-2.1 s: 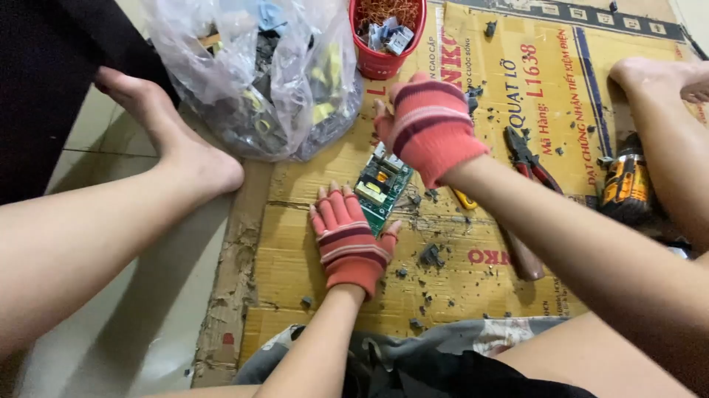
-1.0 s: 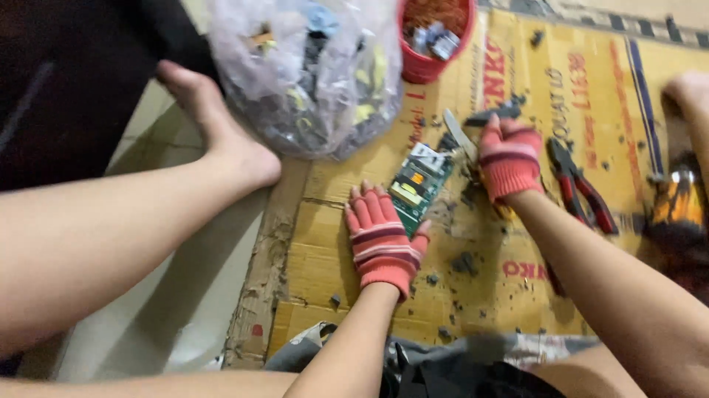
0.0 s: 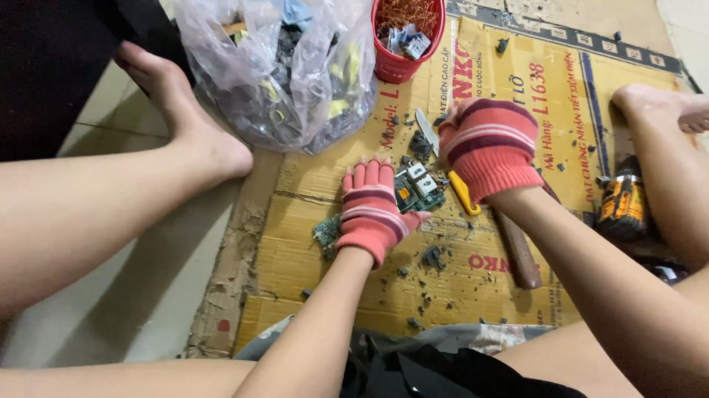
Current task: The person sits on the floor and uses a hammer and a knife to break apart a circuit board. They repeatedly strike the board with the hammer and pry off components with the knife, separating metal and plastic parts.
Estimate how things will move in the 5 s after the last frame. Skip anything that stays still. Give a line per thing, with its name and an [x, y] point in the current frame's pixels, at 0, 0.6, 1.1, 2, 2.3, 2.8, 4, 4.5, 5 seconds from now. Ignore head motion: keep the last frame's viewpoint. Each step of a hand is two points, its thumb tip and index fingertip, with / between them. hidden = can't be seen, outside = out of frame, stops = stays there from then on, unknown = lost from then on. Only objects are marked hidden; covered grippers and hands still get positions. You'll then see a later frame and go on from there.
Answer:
green circuit board: [390, 207] [362, 224] [362, 217] [373, 215] [373, 213] [372, 230] stops
wooden-handled hammer: [506, 219] [506, 219] [506, 219] [506, 219] [506, 219] [506, 219] [593, 166] [584, 228] [673, 192]
screwdriver: [445, 138] [425, 157] [408, 172] [413, 164] [407, 159] [392, 124] [434, 141] [430, 156] [434, 160]
left hand: [424, 210]/[389, 167] [416, 211]/[388, 173] [410, 211]/[388, 177] [417, 202]/[389, 174] [420, 201]/[390, 174] [409, 114]/[424, 92] [454, 141]/[451, 138] [451, 154]/[452, 159] [449, 159]/[452, 162]
right hand: [439, 127]/[452, 138] [391, 145]/[401, 150] [409, 191]/[411, 189] [401, 152]/[424, 145] [380, 113]/[403, 105] [415, 122]/[435, 118] [564, 172]/[579, 118] [531, 167]/[502, 125] [688, 91]/[637, 99]

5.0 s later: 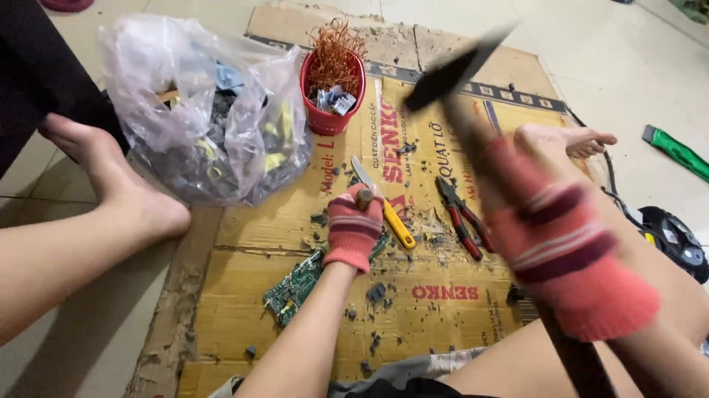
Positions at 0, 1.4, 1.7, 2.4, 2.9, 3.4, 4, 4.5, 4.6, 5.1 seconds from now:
green circuit board: [312, 276] [312, 276] [312, 276] [321, 233] [324, 232] stops
wooden-handled hammer: [512, 210] [499, 224] [467, 246] [452, 238] stops
screwdriver: [364, 199] [364, 203] [367, 203] [358, 192] [353, 185] [365, 187] [383, 191] stops
left hand: [377, 197]/[380, 199] [381, 201]/[381, 206] [381, 205]/[383, 212] [348, 249]/[305, 208] [354, 248]/[301, 205] [358, 254]/[302, 206] [360, 257]/[302, 205] stops
right hand: [517, 134]/[490, 141] [512, 156]/[528, 6] [438, 244]/[422, 190] [372, 170]/[373, 150] [358, 188]/[377, 194] [368, 183]/[387, 195] [386, 176]/[393, 187] [383, 177]/[390, 186] [383, 175]/[390, 184] [382, 174]/[386, 180]

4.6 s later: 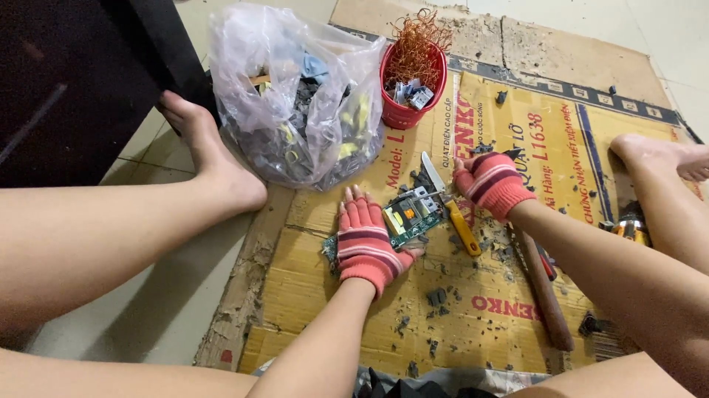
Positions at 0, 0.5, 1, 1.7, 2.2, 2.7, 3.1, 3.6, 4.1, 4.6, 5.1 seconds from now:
screwdriver: [449, 190] [446, 190] [457, 193] [451, 205] [443, 200] [437, 193] [417, 187] [421, 186] [435, 199] [441, 211] [442, 208]
left hand: [419, 255]/[369, 195] [422, 257]/[370, 194] [424, 255]/[371, 199] [408, 233]/[380, 205] stops
right hand: [452, 174]/[457, 185] [450, 173]/[453, 180] [457, 180]/[462, 193] [454, 218]/[451, 208] [443, 205]/[451, 197] [436, 200]/[445, 185] [421, 196]/[425, 183] [422, 190]/[439, 192] [436, 205]/[442, 209] [450, 213]/[440, 216] [449, 209]/[449, 219]

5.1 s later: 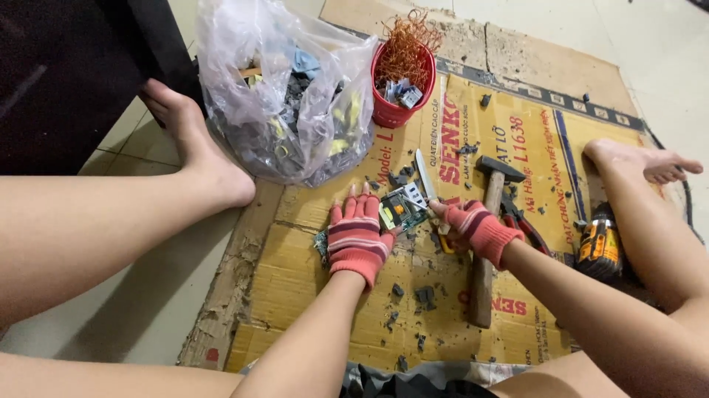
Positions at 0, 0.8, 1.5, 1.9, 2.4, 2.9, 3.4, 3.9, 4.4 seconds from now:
green circuit board: [382, 218] [378, 218] [390, 227] [397, 228] [397, 230] [395, 233] [392, 228] [397, 229] [400, 233]
screwdriver: [432, 207] [430, 215] [520, 222] [510, 227] [488, 226] [469, 242] [484, 240] [483, 236] [471, 240]
left hand: [402, 231]/[374, 202] [403, 225]/[372, 196] [422, 238]/[388, 205] [425, 236]/[397, 213] [424, 236]/[399, 216] [419, 240]/[401, 212] [416, 241]/[395, 207] [420, 236]/[401, 209] [421, 253]/[403, 227]
right hand: [439, 207]/[438, 217] [408, 211]/[420, 215] [470, 245]/[467, 230] [464, 256]/[465, 241] [450, 256]/[450, 243] [426, 257]/[425, 269] [430, 259]/[422, 258] [437, 240]/[446, 252] [429, 251]/[434, 260]

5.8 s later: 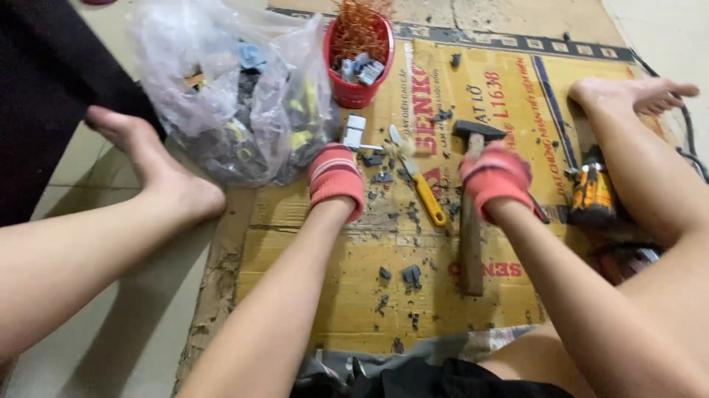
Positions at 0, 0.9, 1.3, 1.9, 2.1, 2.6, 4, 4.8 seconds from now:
green circuit board: [346, 160] [337, 166] [336, 164] [352, 159] [349, 161] [340, 173] [369, 196] [364, 203]
wooden-handled hammer: [473, 205] [421, 190] [392, 159] [417, 229] [439, 176] [464, 198] stops
screwdriver: [390, 149] [390, 149] [390, 149] [390, 149] [390, 149] [390, 149] [390, 149] [484, 158]
left hand: [382, 185]/[360, 170] [371, 172]/[348, 158] [368, 169]/[344, 157] [373, 169]/[349, 162] [371, 172]/[348, 166] [370, 169]/[331, 165] [378, 223]/[355, 205] [377, 226]/[351, 200]
right hand: [466, 139]/[476, 147] [405, 204]/[421, 145] [387, 165]/[390, 114] [397, 217]/[396, 154] [419, 174]/[418, 136] [448, 193]/[448, 156] [381, 194]/[386, 162] [498, 161]/[507, 145]

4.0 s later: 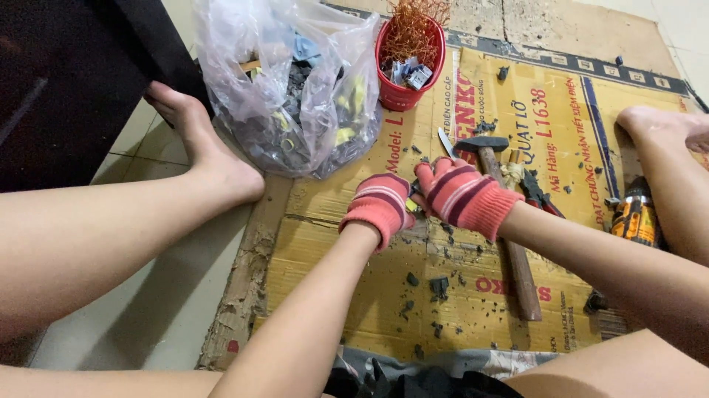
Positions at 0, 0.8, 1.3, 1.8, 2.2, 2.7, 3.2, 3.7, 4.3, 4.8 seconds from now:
green circuit board: [408, 201] [404, 208] [400, 209] [397, 210] [403, 212] [401, 213] [402, 213] [401, 212] [399, 213] [406, 220]
screwdriver: [511, 171] [540, 182] [447, 225] [452, 219] [439, 217] [447, 219] [445, 221] [442, 222] [440, 221] [459, 225]
right hand: [416, 201]/[425, 169] [541, 183]/[552, 168] [456, 241]/[452, 220] [450, 227]/[450, 238] [431, 237]/[437, 248] [440, 241]/[454, 244] [440, 231]/[446, 226] [437, 228]/[441, 232] [428, 226]/[437, 236] [449, 245]/[450, 234]

